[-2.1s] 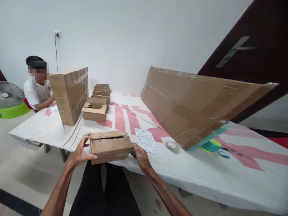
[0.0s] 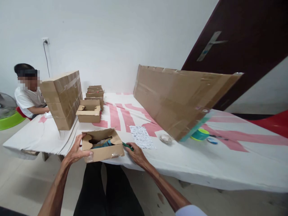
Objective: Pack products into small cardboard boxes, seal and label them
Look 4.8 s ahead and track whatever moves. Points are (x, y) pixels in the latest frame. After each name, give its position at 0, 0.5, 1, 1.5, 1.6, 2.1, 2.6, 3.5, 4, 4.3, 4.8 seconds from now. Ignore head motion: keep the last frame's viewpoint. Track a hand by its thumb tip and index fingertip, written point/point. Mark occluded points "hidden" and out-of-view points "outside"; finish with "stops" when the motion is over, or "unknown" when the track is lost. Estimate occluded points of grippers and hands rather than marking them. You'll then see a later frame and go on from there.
green utility knife: (129, 146) (131, 134) (127, 150) hidden hidden hidden hidden hidden hidden hidden (126, 149)
blue snack packet: (103, 143) (103, 143) (103, 143) (103, 143) (103, 143) (103, 143) (103, 143) (102, 149) (101, 149) (101, 147) (103, 129)
left hand: (92, 152)/(87, 134) (92, 152)/(86, 131) (91, 152)/(87, 132) (88, 144)/(87, 133) (89, 145)/(87, 133) (92, 150)/(88, 133) (94, 153)/(86, 133) (96, 159)/(85, 135) (95, 160)/(85, 136) (96, 159)/(86, 135) (96, 143)/(88, 125)
right hand: (127, 147)/(125, 145) (134, 134)/(132, 135) (125, 140)/(123, 140) (113, 143)/(110, 143) (113, 152)/(109, 146) (108, 148)/(104, 147) (96, 145)/(88, 145) (113, 148)/(111, 144) (109, 146)/(108, 143) (107, 142)/(106, 140) (106, 121)/(108, 121)

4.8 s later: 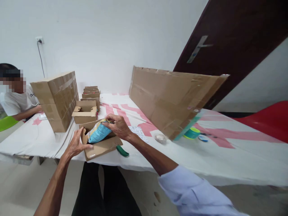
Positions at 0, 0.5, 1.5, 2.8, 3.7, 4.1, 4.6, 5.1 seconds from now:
small cardboard box: (102, 144) (102, 146) (102, 146) (102, 146) (102, 146) (99, 135) (101, 137) (102, 150)
blue snack packet: (99, 131) (102, 128) (97, 129) (94, 123) (101, 130) (143, 123) (177, 142) (141, 132)
left hand: (93, 146)/(84, 127) (102, 140)/(99, 132) (84, 131)/(83, 127) (85, 125)/(81, 123) (89, 136)/(84, 127) (89, 146)/(85, 130) (92, 155)/(88, 136) (85, 155)/(87, 157)
right hand: (102, 123)/(104, 123) (99, 115)/(102, 115) (108, 126)/(107, 127) (103, 120)/(103, 124) (112, 137)/(109, 136) (146, 131)/(147, 136) (180, 149)/(178, 148) (143, 137)/(143, 139)

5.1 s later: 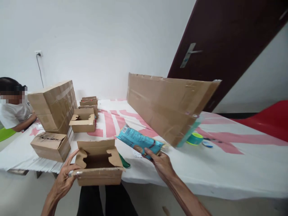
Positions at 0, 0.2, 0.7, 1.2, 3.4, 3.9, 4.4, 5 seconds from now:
small cardboard box: (99, 163) (99, 169) (96, 169) (98, 166) hidden (88, 117) (86, 120) (86, 120)
green utility knife: (125, 162) (125, 162) hidden hidden (120, 156) (120, 156) (118, 158) (118, 160)
blue snack packet: (140, 142) (111, 137) (86, 133) (86, 133) hidden hidden hidden hidden
small open cardboard box: (83, 121) (83, 121) (83, 121) (83, 121) hidden (89, 106) (86, 109) (86, 109)
left hand: (81, 170)/(84, 172) (82, 181)/(81, 182) (75, 175)/(79, 175) (78, 176)/(83, 170) unknown
right hand: (143, 147)/(143, 149) (115, 142)/(118, 146) (99, 135)/(100, 135) (113, 155)/(111, 151) (124, 162)/(123, 159) (124, 163)/(123, 159) (123, 165)/(123, 161) (122, 164)/(122, 161)

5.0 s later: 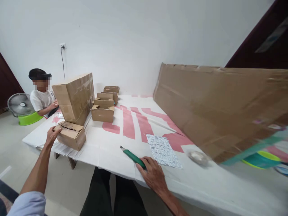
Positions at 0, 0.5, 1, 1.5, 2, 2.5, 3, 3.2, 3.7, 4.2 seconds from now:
green utility knife: (134, 158) (133, 158) (137, 160) (138, 166) (138, 166) (138, 166) (138, 166) (138, 166) (138, 166) (144, 159)
small cardboard box: (71, 134) (100, 146) (108, 147) (110, 150) (114, 156) (122, 155) (119, 155) (117, 156) stops
left hand: (61, 127)/(57, 126) (87, 145)/(83, 138) (98, 151)/(96, 141) (98, 156)/(95, 144) (102, 169)/(99, 146) (111, 173)/(105, 139) (106, 170)/(99, 141) (103, 170)/(97, 144) (100, 170)/(94, 151) (100, 168)/(95, 152)
right hand: (138, 163)/(139, 160) (139, 162)/(139, 159) (139, 161)/(139, 159) (139, 152)/(136, 148) (131, 155)/(127, 152) (143, 155)/(137, 152) (137, 155)/(133, 151) (135, 156)/(131, 152) (144, 156)/(141, 153) (150, 160)/(149, 160)

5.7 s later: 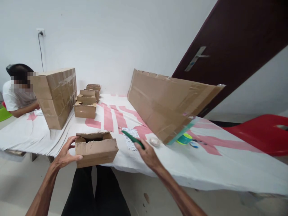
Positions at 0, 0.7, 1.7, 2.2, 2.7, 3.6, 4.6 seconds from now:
green utility knife: (133, 139) (122, 151) stops
small cardboard box: (96, 149) (90, 147) (87, 144) (88, 144) (86, 143) (90, 146) (89, 147)
left hand: (82, 155)/(79, 137) (79, 148)/(78, 136) (76, 143)/(76, 134) (77, 143)/(77, 134) (76, 143)/(76, 134) (79, 148)/(78, 133) (79, 159)/(77, 132)
right hand: (135, 142)/(132, 141) (96, 135)/(94, 130) (92, 127)/(92, 129) (131, 119)/(127, 121) (157, 137)/(154, 139) (153, 139)/(155, 141) (99, 159)/(97, 161)

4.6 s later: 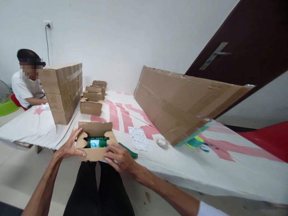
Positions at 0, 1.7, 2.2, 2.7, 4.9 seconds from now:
small cardboard box: (96, 143) (98, 144) (100, 143) (102, 143) (99, 143)
green canister: (96, 143) hidden (94, 142) (94, 142) (95, 116)
left hand: (86, 155)/(83, 128) (86, 157)/(83, 129) (89, 156)/(86, 128) (89, 156)/(85, 128) (99, 132)/(88, 110)

